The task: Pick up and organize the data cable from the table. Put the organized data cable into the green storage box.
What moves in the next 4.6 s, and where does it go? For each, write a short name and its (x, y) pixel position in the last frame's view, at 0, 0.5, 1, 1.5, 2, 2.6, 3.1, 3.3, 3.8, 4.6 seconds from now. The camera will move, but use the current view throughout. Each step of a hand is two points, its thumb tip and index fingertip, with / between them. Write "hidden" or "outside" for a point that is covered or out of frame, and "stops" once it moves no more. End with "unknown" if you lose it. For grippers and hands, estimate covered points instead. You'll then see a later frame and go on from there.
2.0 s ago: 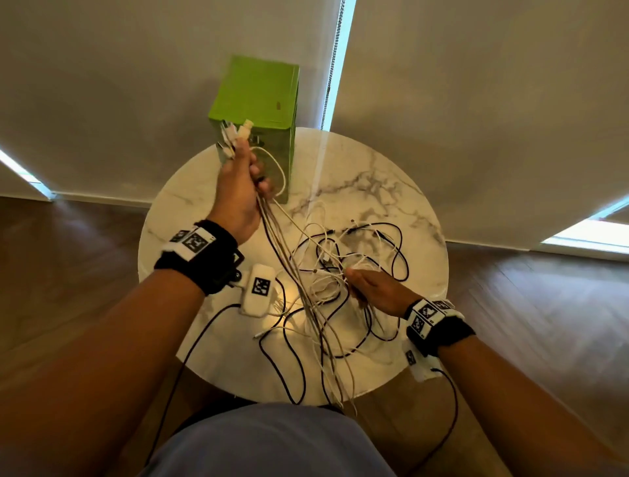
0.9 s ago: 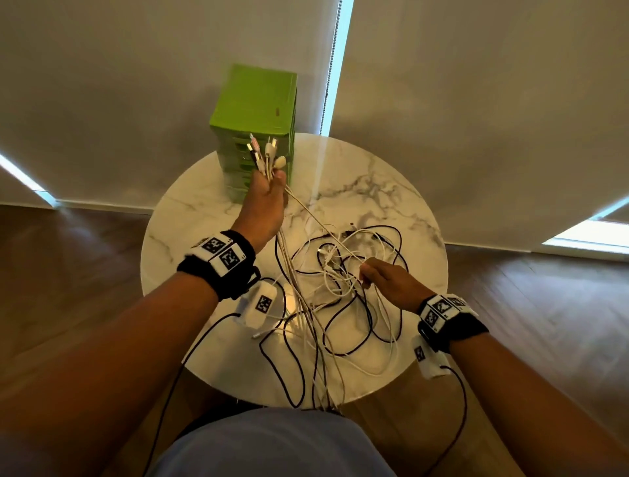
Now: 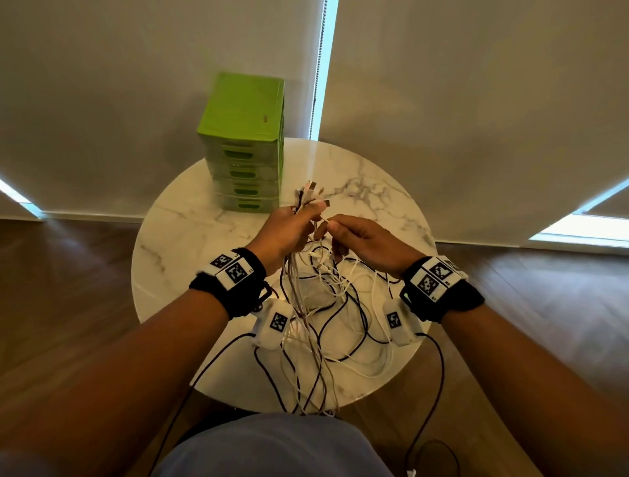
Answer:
bundle of data cables: (294, 261) (353, 291) (389, 310) (378, 311) (380, 306) (367, 286) (412, 309) (409, 299) (370, 275) (309, 262)
left hand: (323, 200)/(320, 216) (397, 245)/(400, 251) (422, 267)/(424, 281) (407, 259)/(412, 272) (406, 255)/(407, 272) (382, 233)/(384, 256) (453, 274)/(435, 292) (449, 251)/(431, 264) (396, 204)/(382, 205) (312, 256)/(337, 255)
right hand: (331, 222)/(319, 236) (407, 273)/(403, 273) (430, 360)/(454, 326) (456, 329)/(451, 343) (391, 321)/(390, 305) (437, 335)/(430, 343) (370, 344)/(379, 353) (403, 379)/(421, 389) (354, 384)/(369, 343) (295, 238)/(306, 248)

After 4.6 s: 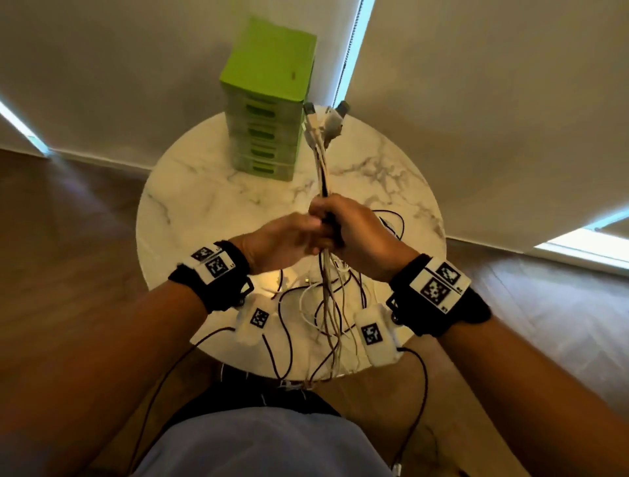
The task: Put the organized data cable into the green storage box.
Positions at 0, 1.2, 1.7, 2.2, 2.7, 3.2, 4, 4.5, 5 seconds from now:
bundle of data cables: (325, 231) (233, 205) (279, 216) (284, 194) (316, 195) (307, 189) (297, 192) (241, 157) (282, 183)
black data cable: hidden hidden hidden (324, 211) (354, 214) (374, 173) (310, 193) (287, 218) (302, 176)
left hand: (331, 225)/(353, 229) (221, 192)/(240, 196) (300, 190)/(291, 206) (308, 160)/(301, 169) (335, 171)/(330, 178) (313, 161)/(317, 172) (312, 166)/(315, 167) (240, 92)/(255, 102) (298, 151)/(309, 173)
right hand: (314, 205)/(325, 216) (219, 219)/(226, 224) (248, 232)/(251, 249) (340, 225)/(348, 221) (372, 212)/(372, 212) (373, 173)/(373, 174) (309, 187)/(315, 192) (322, 258)/(326, 284) (300, 176)/(289, 173)

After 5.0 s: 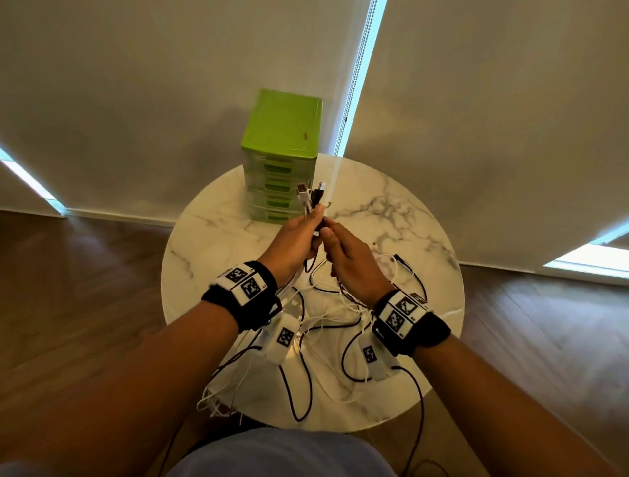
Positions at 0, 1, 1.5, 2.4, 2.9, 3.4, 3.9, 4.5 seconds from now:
bundle of data cables: (307, 236) (322, 224) (275, 208) (380, 264) (451, 334) (421, 312) (397, 301) (424, 320)
black data cable: (324, 228) (338, 224) (329, 234) (404, 283) (485, 360) (451, 371) (463, 319) hidden
left hand: (320, 206)/(330, 224) (339, 203)/(340, 227) (281, 164)/(287, 158) (404, 239)/(415, 239) (496, 314)/(497, 316) (459, 266)/(457, 286) (431, 244)/(429, 261) (469, 256)/(464, 283)
right hand: (325, 230)/(313, 226) (336, 226)/(334, 242) (351, 267)/(353, 287) (411, 300)/(406, 306) (468, 350)/(466, 337) (456, 381)/(457, 355) (468, 326)/(458, 333) (380, 344)/(375, 322)

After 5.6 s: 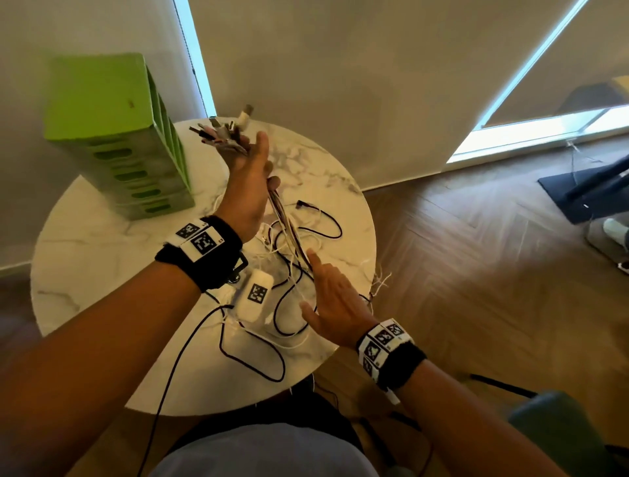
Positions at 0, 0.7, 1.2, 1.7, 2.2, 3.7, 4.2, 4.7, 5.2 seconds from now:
bundle of data cables: (280, 211) (234, 236) (215, 245) (212, 242) (205, 238) (129, 244) (163, 254) (126, 248) (162, 263)
white data cable: hidden (253, 216) (253, 216) (242, 198) (238, 152) (187, 241) (142, 208) (180, 236) (143, 199)
left hand: (263, 139)/(256, 145) (220, 176)/(211, 189) (204, 193)/(194, 205) (196, 189)/(187, 201) (180, 190)/(176, 194) (22, 164)/(61, 162) (121, 173)/(171, 198) (45, 168)/(76, 189) (142, 182)/(164, 206)
right hand: (302, 303)/(314, 252) (272, 222)/(272, 223) (249, 225)/(259, 223) (242, 193)/(236, 201) (241, 167)/(238, 174) (243, 254)/(267, 267) (163, 212)/(167, 234) (239, 245)/(255, 261) (163, 192)/(171, 220)

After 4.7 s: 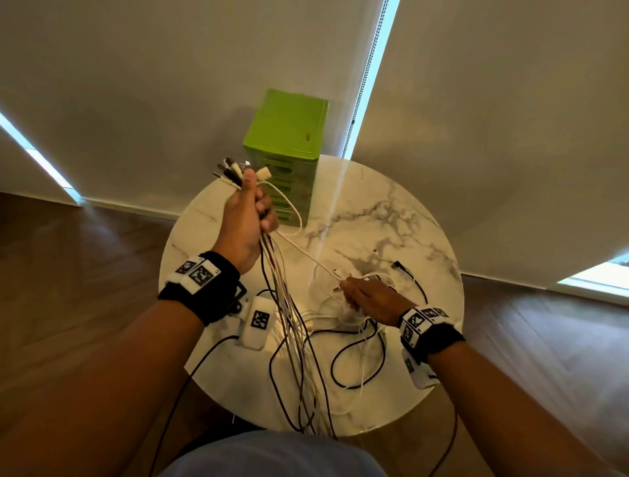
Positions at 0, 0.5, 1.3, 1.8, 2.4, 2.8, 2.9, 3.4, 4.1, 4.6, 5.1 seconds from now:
bundle of data cables: (269, 251) (286, 273) (275, 256) (287, 266) (252, 250) (304, 268) (318, 271) (411, 315) (405, 339) (393, 321) (386, 299)
white data cable: (314, 261) (310, 223) (324, 243) (308, 235) (281, 230) (339, 248) (363, 242) (467, 348) (485, 356) (438, 324) (458, 339)
left hand: (250, 172)/(262, 195) (303, 204)/(310, 229) (269, 189)/(271, 202) (307, 205)/(307, 224) (256, 178)/(263, 188) (333, 194)/(330, 207) (343, 195)/(339, 216) (444, 257)/(443, 275) (436, 281)/(435, 300) (421, 266)/(420, 285) (411, 241)/(409, 261)
right hand: (341, 282)/(348, 302) (316, 219)/(310, 243) (344, 253)/(350, 275) (302, 244)/(305, 256) (347, 271)/(346, 279) (331, 258)/(327, 265) (365, 247)/(359, 263) (474, 371)/(466, 365) (486, 363)/(479, 366) (408, 332)/(408, 318) (450, 349)/(446, 357)

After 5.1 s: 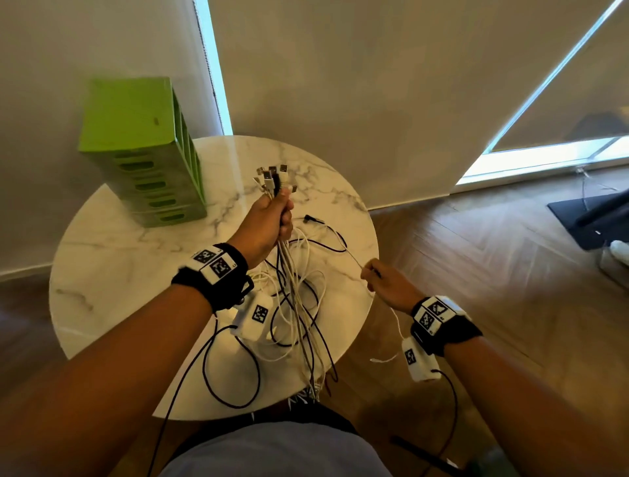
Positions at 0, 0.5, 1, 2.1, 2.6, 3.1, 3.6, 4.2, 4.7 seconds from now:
bundle of data cables: (284, 251) (323, 252) (359, 240) (444, 254) (389, 231) (304, 198) (237, 248) (227, 259) (229, 260)
left hand: (286, 189)/(290, 208) (342, 200)/(344, 211) (372, 207)/(378, 222) (428, 270)/(438, 253) (403, 188)/(402, 217) (293, 149)/(282, 150) (217, 189)/(203, 196) (217, 214)/(205, 219) (217, 215)/(208, 220)
right hand: (362, 271)/(362, 279) (294, 285)/(292, 284) (343, 263)/(348, 249) (451, 216)/(453, 228) (361, 259)/(371, 269) (336, 262)/(345, 240) (280, 254)/(287, 270) (263, 241)/(270, 241) (268, 253)/(258, 252)

